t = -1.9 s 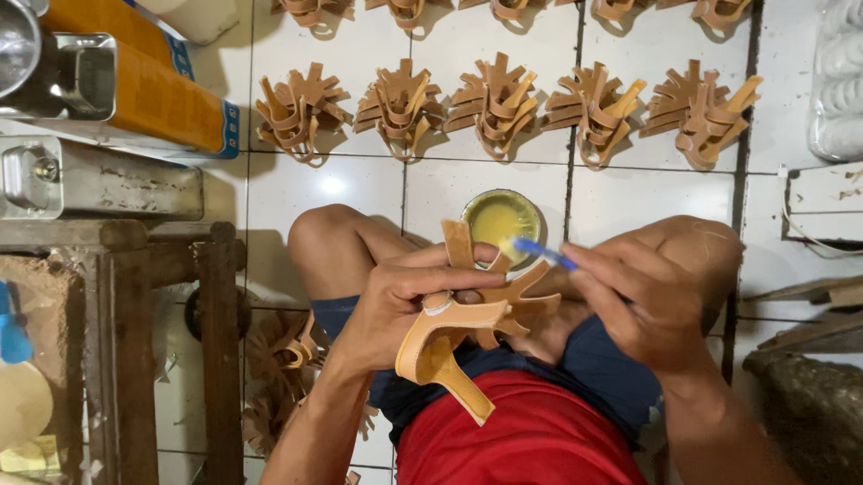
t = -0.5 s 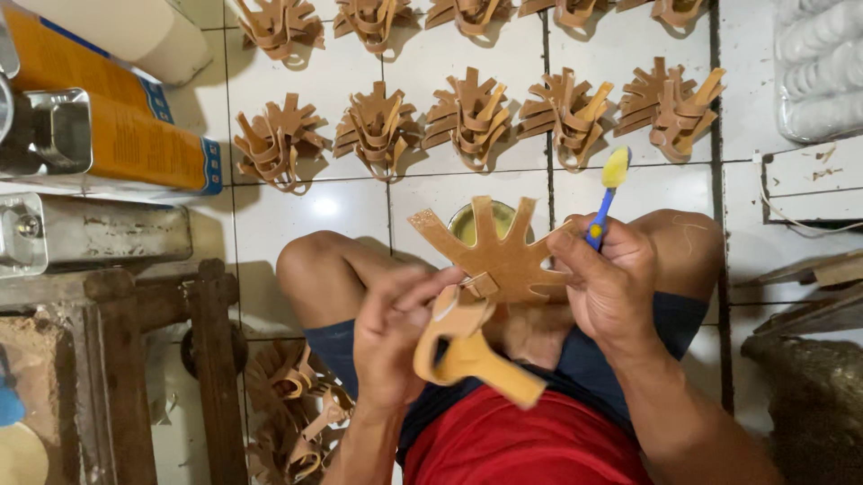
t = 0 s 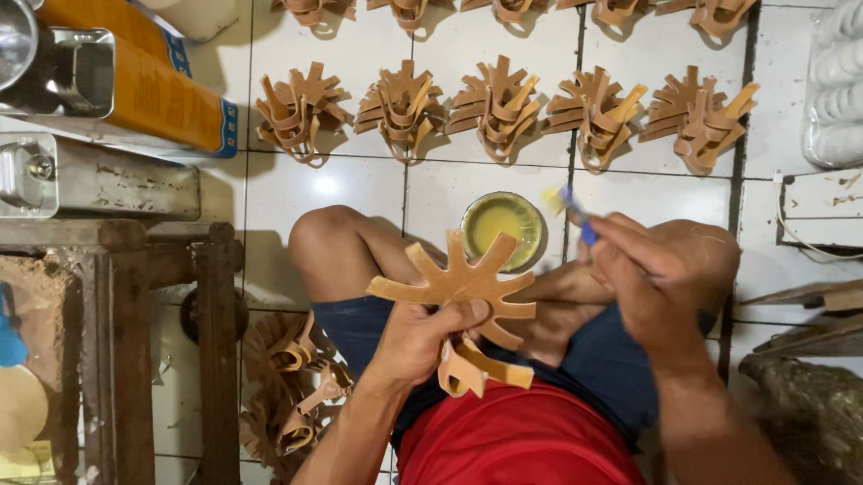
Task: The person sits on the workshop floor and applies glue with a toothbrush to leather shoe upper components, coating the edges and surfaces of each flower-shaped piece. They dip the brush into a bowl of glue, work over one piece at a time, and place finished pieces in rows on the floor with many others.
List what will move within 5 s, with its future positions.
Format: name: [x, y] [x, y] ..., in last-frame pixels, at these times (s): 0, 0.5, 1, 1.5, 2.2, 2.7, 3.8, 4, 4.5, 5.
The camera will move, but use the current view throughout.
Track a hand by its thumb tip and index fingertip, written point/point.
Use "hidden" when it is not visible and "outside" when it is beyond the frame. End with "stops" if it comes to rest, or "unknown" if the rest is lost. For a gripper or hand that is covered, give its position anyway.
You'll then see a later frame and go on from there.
blue toothbrush: [577, 218] [560, 260] [634, 199] [552, 247] [559, 261] [554, 264] [549, 249] [552, 265] [515, 232] [607, 245]
tan flower-shaped leather upper: [461, 299] [455, 299] [445, 297] [453, 284] [448, 267] [444, 271] [426, 252] [426, 255] [393, 264] [423, 238]
left hand: [482, 306]/[488, 282] [480, 312]/[491, 258] [467, 304]/[477, 256] [472, 282]/[473, 231] [446, 259]/[457, 220] [441, 257]/[460, 230] [436, 247]/[469, 260] [436, 248]/[469, 268] [401, 278]/[423, 264] [481, 244]/[466, 241]
right hand: [596, 250]/[575, 223] [588, 271]/[571, 249] [643, 235]/[629, 210] [578, 271]/[574, 245] [588, 291]/[577, 270] [586, 285]/[576, 264] [575, 276]/[569, 248] [573, 279]/[569, 257] [526, 240]/[526, 240] [630, 270]/[630, 253]

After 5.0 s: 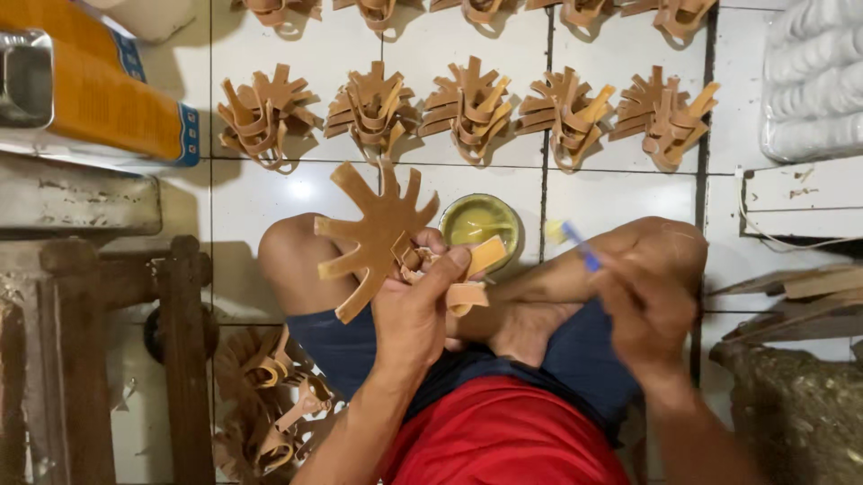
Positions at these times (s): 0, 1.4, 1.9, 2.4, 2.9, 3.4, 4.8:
blue toothbrush: [581, 248] [603, 257] outside outside outside [584, 185] [404, 255]
tan flower-shaped leather upper: [398, 245] [514, 185] outside outside stops
left hand: [456, 253]/[440, 250] [578, 185]/[593, 170] [499, 268]/[504, 251] [509, 256]/[512, 234] [454, 259]/[457, 237] [253, 305]/[253, 288] [265, 352]/[220, 315]
right hand: [605, 272]/[604, 255] [589, 250]/[595, 241] outside outside outside [564, 189]/[555, 181] [390, 300]/[374, 286]

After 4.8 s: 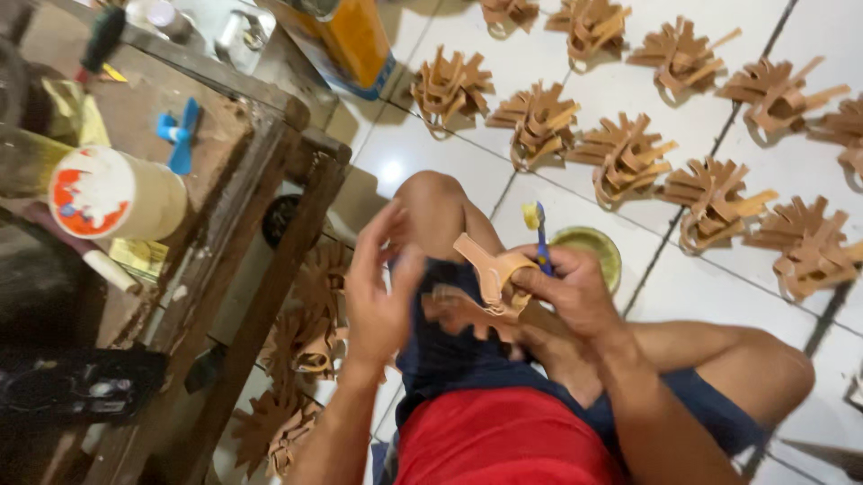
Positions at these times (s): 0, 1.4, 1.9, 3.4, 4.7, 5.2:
blue toothbrush: [542, 242] [605, 274] [615, 254] [637, 290] [682, 270] [625, 294]
tan flower-shaped leather upper: [488, 290] [567, 285] [571, 277] [569, 284] [573, 297] [551, 350]
left hand: [418, 254]/[398, 209] [541, 252]/[548, 240] [544, 262]/[553, 251] [555, 277]/[557, 250] [540, 259]/[540, 241] [573, 292]/[579, 273]
right hand: [512, 274]/[500, 257] [569, 294]/[595, 241] [565, 277]/[610, 224] [598, 297]/[616, 275] [652, 287]/[640, 268] [634, 313]/[631, 282]

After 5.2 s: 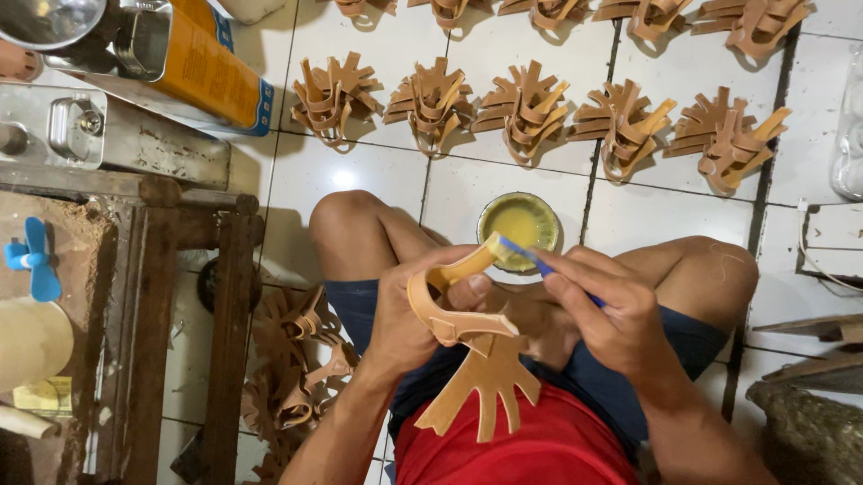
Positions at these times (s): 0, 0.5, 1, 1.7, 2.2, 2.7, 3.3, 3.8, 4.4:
blue toothbrush: [537, 261] [543, 265] [526, 232] [599, 261] [570, 234] [586, 258] [605, 260] [615, 225] [616, 239]
tan flower-shaped leather upper: [479, 344] [480, 349] [452, 289] [511, 314] [509, 325] [500, 309] [495, 304] [501, 306] [514, 304]
left hand: [481, 280]/[486, 255] [485, 282]/[492, 258] [454, 305]/[445, 274] [497, 309]/[526, 282] [488, 322]/[524, 297] [506, 323]/[525, 282] [499, 320]/[513, 283] [498, 312]/[512, 287] [469, 305]/[501, 279]
right hand: [551, 277]/[538, 248] [567, 275]/[555, 248] [538, 242]/[534, 236] [625, 280]/[619, 255] [596, 253]/[585, 236] [613, 277]/[604, 252] [639, 280]/[630, 261] [633, 253]/[625, 235] [575, 270]/[574, 264]

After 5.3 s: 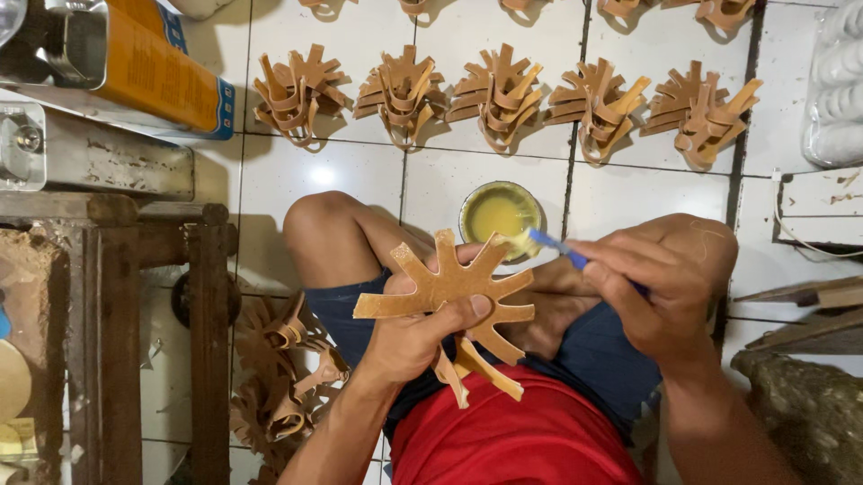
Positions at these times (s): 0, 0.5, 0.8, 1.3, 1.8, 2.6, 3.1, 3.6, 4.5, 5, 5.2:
blue toothbrush: [566, 252] [608, 199] [563, 249] [557, 243] [630, 205] [530, 222] [636, 209] [557, 217] [573, 258] [542, 252] [595, 215]
tan flower-shaped leather upper: [456, 296] [449, 290] [452, 276] [453, 276] [433, 272] [414, 260] [401, 237] [427, 227] [405, 232] [401, 235] [396, 237]
left hand: [481, 303]/[489, 251] [474, 292]/[476, 238] [472, 270]/[473, 218] [469, 267]/[473, 215] [445, 259]/[451, 228] [431, 261]/[440, 214] [417, 235]/[431, 204] [444, 213]/[488, 239] [464, 243]/[455, 247] [461, 240]/[454, 241] [453, 239]/[444, 242]
right hand: [591, 259]/[572, 243] [628, 221]/[612, 220] [587, 272]/[578, 249] [587, 265]/[573, 250] [645, 236]/[632, 215] [543, 233]/[533, 218] [647, 232]/[642, 212] [580, 240]/[574, 217] [593, 278]/[576, 274] [562, 271]/[559, 248] [613, 237]/[599, 220]

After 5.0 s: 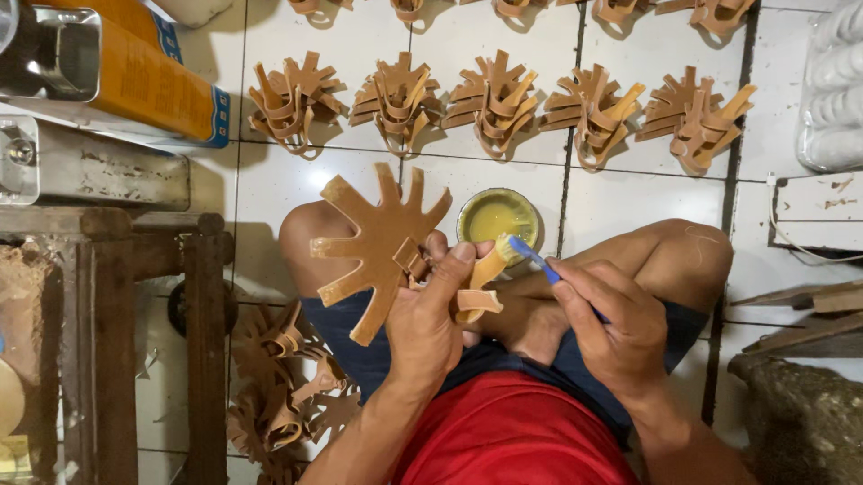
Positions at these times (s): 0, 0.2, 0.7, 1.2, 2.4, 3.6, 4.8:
blue toothbrush: [539, 263] [592, 225] [525, 290] outside outside [579, 206] [450, 271]
tan flower-shaped leather upper: [398, 247] [393, 248] [505, 191] outside [565, 9] stops
tan flower-shaped leather upper: hidden hidden hidden hidden hidden [277, 339] [432, 294]
left hand: [458, 252]/[451, 252] [450, 251]/[441, 253] [510, 199]/[531, 199] [495, 259]/[500, 240] [398, 262]/[389, 246] [255, 328]/[250, 316] [395, 280]/[403, 261]
right hand: [560, 282]/[557, 258] [611, 246]/[597, 229] [530, 289]/[533, 261] outside outside [553, 213]/[546, 215] [423, 300]/[430, 265]

